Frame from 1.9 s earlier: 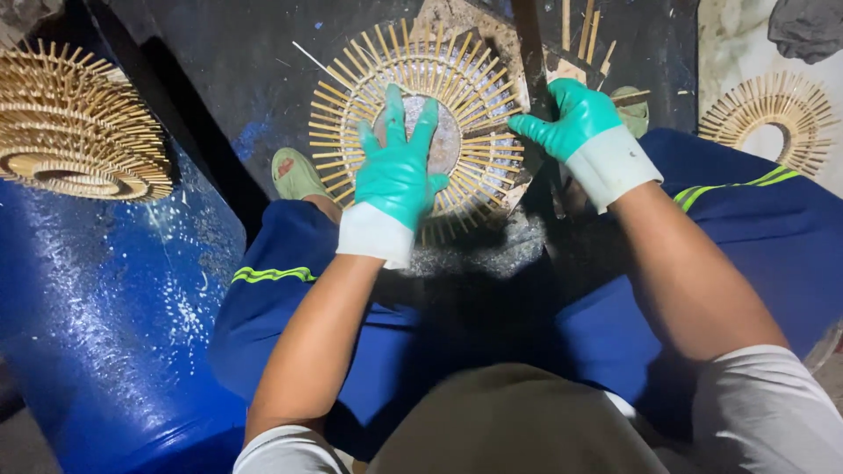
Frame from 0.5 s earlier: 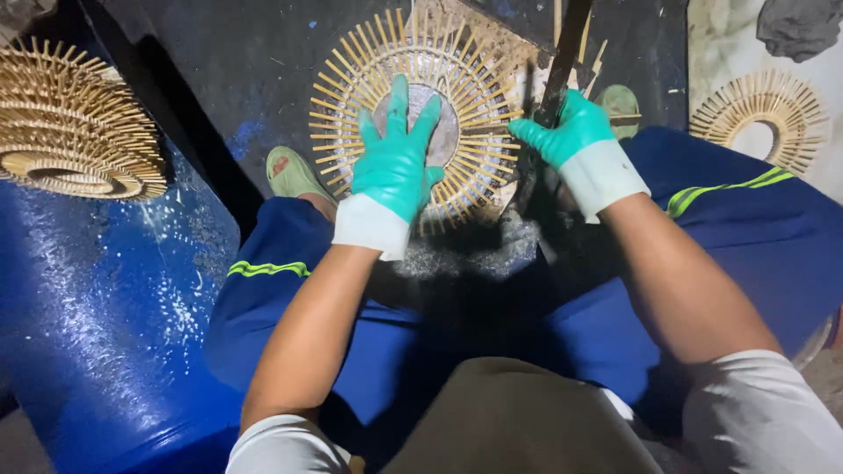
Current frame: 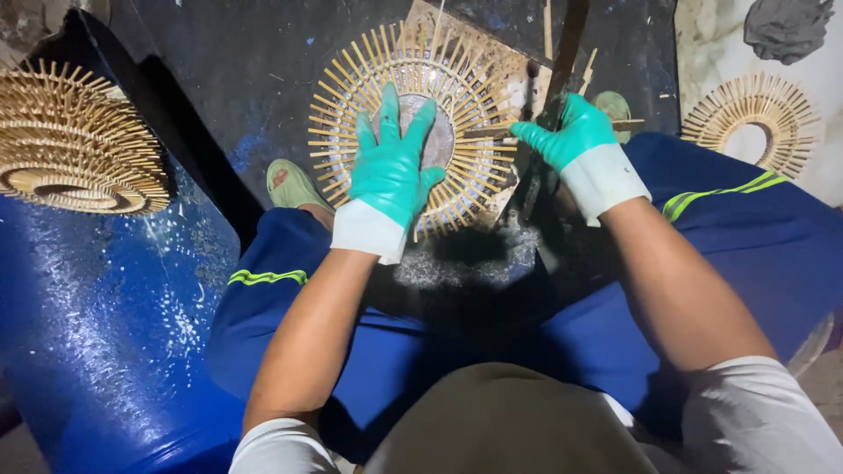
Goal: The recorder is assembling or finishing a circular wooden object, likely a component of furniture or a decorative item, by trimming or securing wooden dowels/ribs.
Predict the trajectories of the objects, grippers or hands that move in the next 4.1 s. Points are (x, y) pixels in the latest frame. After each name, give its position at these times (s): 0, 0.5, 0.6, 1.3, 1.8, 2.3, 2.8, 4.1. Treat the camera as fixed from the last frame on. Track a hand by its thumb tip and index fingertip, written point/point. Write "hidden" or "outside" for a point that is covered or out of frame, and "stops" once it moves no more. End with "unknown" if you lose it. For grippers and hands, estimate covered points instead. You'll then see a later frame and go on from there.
round rattan sunburst frame with center disc: (414, 132) (411, 134) (415, 136) (419, 153) (414, 144) (421, 144) (427, 145) (425, 154)
long dark metal shears: (555, 100) (560, 246) (552, 256) (580, 129) (565, 136) (560, 159) (618, 143) (578, 103)
thin wooden measuring stick: (553, 128) (516, 211) (517, 225) (572, 91) (552, 103) (550, 173) (562, 134) (544, 120)
left hand: (440, 178)/(430, 105) (439, 179)/(438, 110) (441, 183)/(442, 115) (358, 176)/(320, 137) (431, 181)/(384, 120) (440, 175)/(396, 111) (442, 181)/(405, 115) (342, 177)/(330, 178)
right hand: (516, 131)/(535, 110) (546, 203)/(524, 228) (538, 214)/(520, 239) (589, 88)/(576, 99) (552, 112)/(576, 102) (523, 172)/(544, 159) (563, 140)/(574, 131) (552, 100)/(557, 97)

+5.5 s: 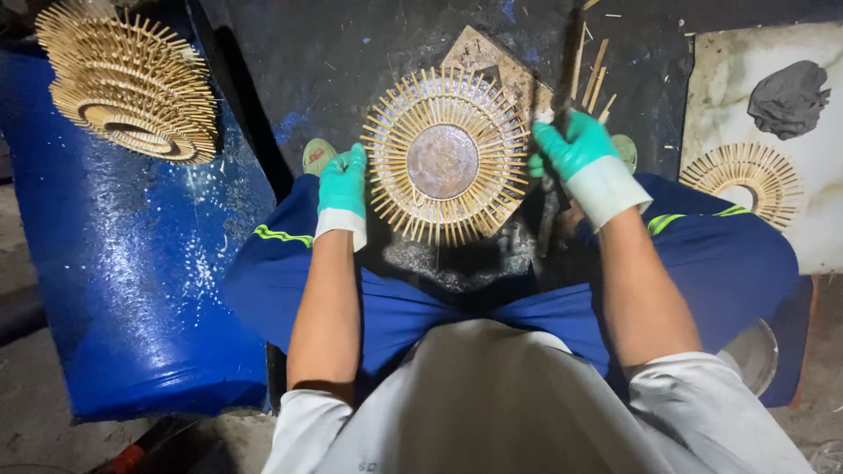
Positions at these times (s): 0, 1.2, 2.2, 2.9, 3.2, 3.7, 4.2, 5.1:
round rattan sunburst frame with center disc: (444, 158) (545, 154) (448, 142) stops
long dark metal shears: (560, 125) hidden (578, 243) (575, 240) (572, 237) stops
left hand: (359, 149)/(364, 157) (526, 167)/(530, 140) (455, 176)/(460, 113) (448, 168)/(474, 114) (467, 170)/(477, 113) (458, 175)/(467, 105) (468, 167)/(474, 108) (471, 167)/(474, 110)
right hand: (540, 127)/(539, 134) (568, 116)/(553, 121) (573, 196)/(554, 204) (578, 193)/(557, 199) (569, 195)/(550, 201) (570, 194)/(550, 202) (576, 192)/(552, 200) (564, 196)/(542, 203)

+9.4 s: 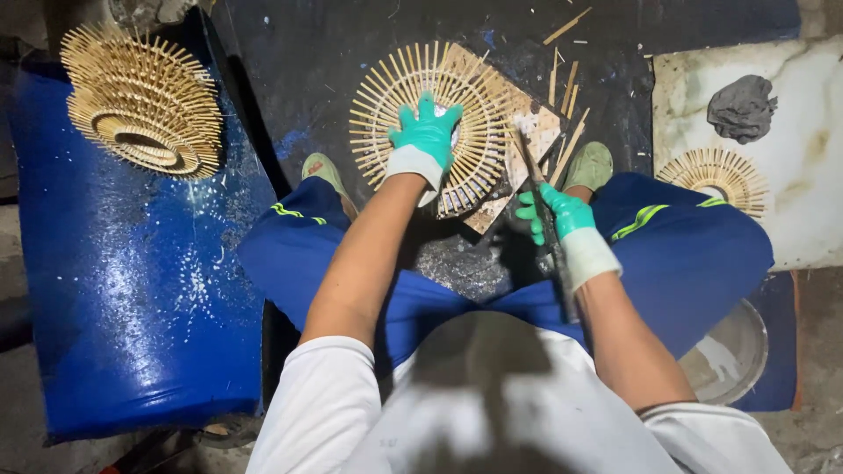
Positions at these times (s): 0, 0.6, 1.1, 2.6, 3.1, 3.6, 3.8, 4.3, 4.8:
left hand: (450, 155)/(462, 108) (448, 159)/(446, 98) (454, 154)/(456, 103) (454, 158)/(446, 96) (450, 160)/(447, 98) (449, 163)/(451, 102) (456, 161)/(454, 104) (455, 160)/(457, 104) (450, 164)/(460, 109)
right hand: (539, 188)/(521, 200) (544, 185)/(525, 200) (540, 187)/(520, 200) (547, 180)/(527, 195) (552, 200)/(530, 212) (538, 202)/(519, 215) (545, 193)/(524, 206) (545, 191)/(524, 203) (543, 184)/(523, 197)

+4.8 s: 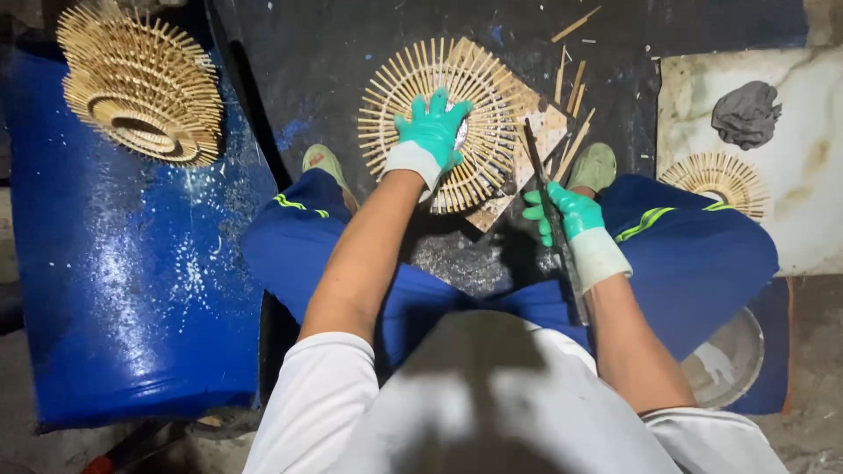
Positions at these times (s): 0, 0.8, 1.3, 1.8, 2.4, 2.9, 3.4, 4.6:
long dark metal shears: (553, 221) (551, 221) (551, 220) (550, 218) (550, 220) (552, 216) (553, 217) (557, 68)
thin wooden measuring stick: (539, 169) (535, 168) (538, 167) (540, 164) (548, 166) (552, 162) (559, 164) hidden
left hand: (457, 163)/(468, 108) (456, 162)/(463, 101) (465, 158)/(460, 101) (465, 158)/(464, 104) (465, 159)/(464, 101) (458, 161)/(458, 100) (451, 158)/(463, 112) (382, 166)/(382, 152)
right hand: (550, 185)/(529, 198) (549, 185)/(528, 199) (554, 182)/(531, 195) (555, 183)/(534, 194) (554, 179)/(533, 191) (555, 180)/(535, 193) (551, 175)/(532, 189) (523, 91)/(528, 91)

